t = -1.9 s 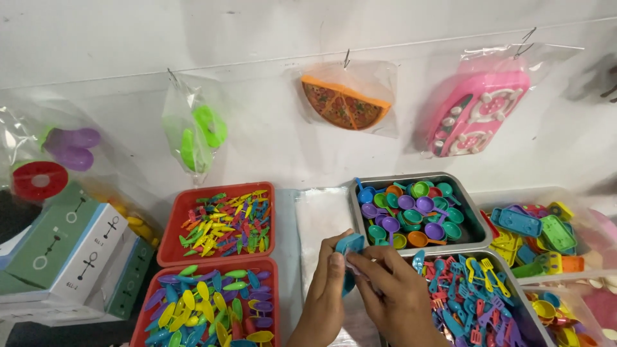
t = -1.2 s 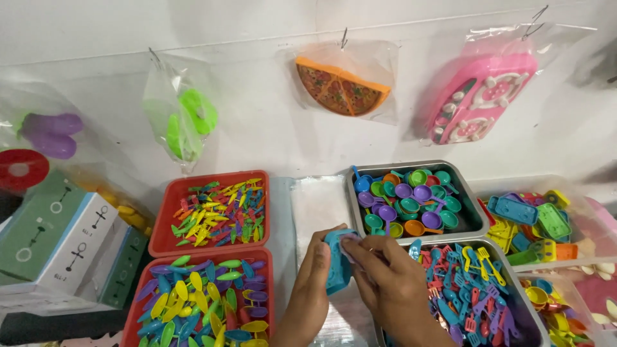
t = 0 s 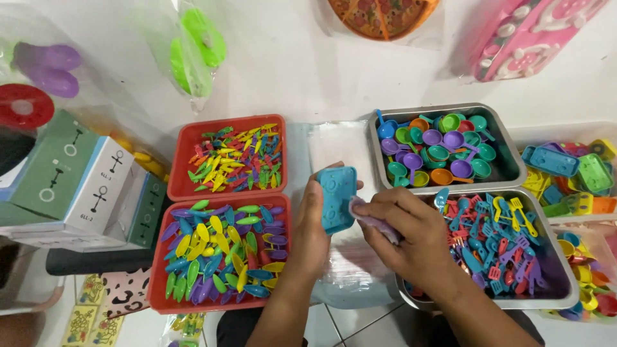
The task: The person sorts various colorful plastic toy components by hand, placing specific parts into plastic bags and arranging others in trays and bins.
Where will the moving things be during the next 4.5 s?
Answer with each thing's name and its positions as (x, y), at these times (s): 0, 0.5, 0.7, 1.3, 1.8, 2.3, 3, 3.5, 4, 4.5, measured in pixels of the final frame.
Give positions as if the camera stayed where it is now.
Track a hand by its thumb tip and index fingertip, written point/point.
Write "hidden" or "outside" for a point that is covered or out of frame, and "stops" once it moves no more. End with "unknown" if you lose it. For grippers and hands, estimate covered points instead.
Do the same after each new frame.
blue toy stove: (336, 200) (346, 198) (352, 200) (337, 196) (340, 195) (343, 186) (345, 193) (339, 196) (338, 193) (341, 191)
purple cloth: (374, 221) (355, 223) (361, 215) (356, 225) (350, 230) (374, 256) (357, 229) (385, 221) (355, 222) (357, 226)
left hand: (313, 184)/(343, 166) (322, 189)/(350, 171) (327, 191)/(352, 171) (309, 188)/(334, 163) (313, 189)/(337, 162) (330, 201)/(340, 162) (320, 190)/(344, 163) (316, 187)/(336, 163) stops
right hand: (364, 224)/(354, 205) (356, 228)/(349, 210) (362, 212)/(349, 205) (353, 221)/(342, 222) (345, 221)/(336, 222) (356, 215)/(355, 206) (348, 225)/(343, 226) (371, 210)/(376, 203) (350, 216)/(342, 220) (350, 219)/(339, 220)

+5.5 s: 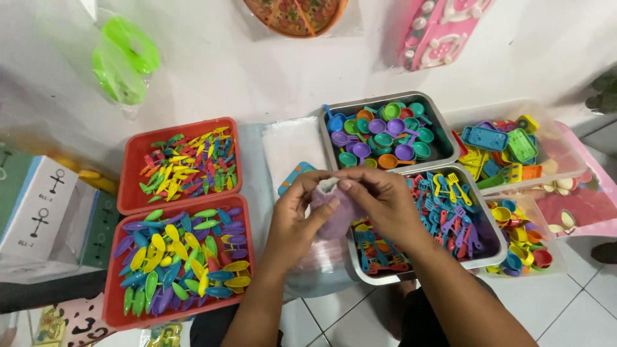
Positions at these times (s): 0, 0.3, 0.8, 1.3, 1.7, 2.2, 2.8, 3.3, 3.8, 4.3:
purple cloth: (333, 209) (325, 207) (323, 213) (308, 210) (295, 188) (284, 196) (269, 186) (294, 179) (313, 177) (310, 175)
small red toy cup: hidden hidden hidden hidden hidden hidden (536, 191) (312, 182) (335, 176) (329, 184)
left hand: (342, 204)/(329, 200) (321, 189)/(297, 184) (335, 205)/(311, 186) (311, 200)/(307, 193) (280, 182)/(281, 168) (279, 186)/(278, 166) (245, 177)/(255, 162) (294, 193)/(301, 180) (326, 192)/(332, 186) (306, 184)/(322, 184)
right hand: (344, 185)/(332, 176) (339, 200)/(339, 172) (336, 193)/(334, 184) (367, 178)/(375, 143) (573, 222)/(563, 222) (506, 238)/(514, 215) (519, 199)/(534, 187) (309, 197)/(311, 166) (332, 194)/(335, 162) (326, 196)/(326, 168)

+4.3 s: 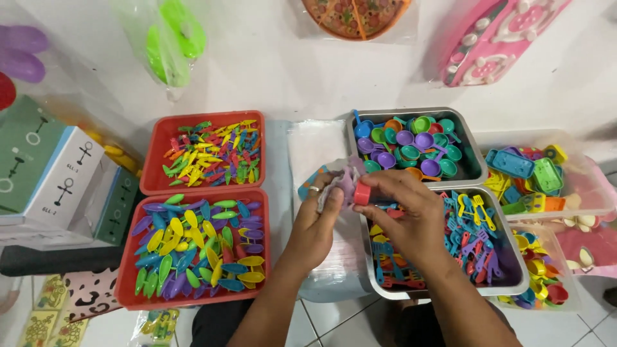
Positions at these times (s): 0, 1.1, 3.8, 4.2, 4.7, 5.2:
purple cloth: (343, 182) (338, 176) (303, 176) (327, 188) (345, 189) (342, 181)
small red toy cup: (362, 194) (370, 180) (303, 173) (332, 190) (369, 188) (359, 189)
left hand: (339, 191)/(354, 193) (326, 190)/(349, 183) (305, 176)/(309, 169) (329, 194)/(338, 194) (333, 195)/(347, 203) (330, 196)/(348, 192)
right hand: (356, 206)/(361, 177) (363, 194)/(376, 166) unknown

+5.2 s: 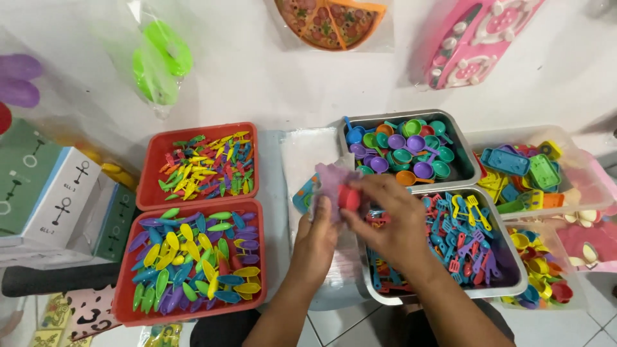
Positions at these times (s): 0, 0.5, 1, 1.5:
small red toy cup: (349, 198) (353, 197) (344, 193) (342, 209)
left hand: (322, 206)/(341, 200) (307, 194)/(331, 188) (309, 203)/(335, 188) (316, 209)/(329, 202)
right hand: (343, 205)/(351, 181) (347, 209)/(351, 183) (338, 208)/(343, 174) (333, 227)/(334, 194)

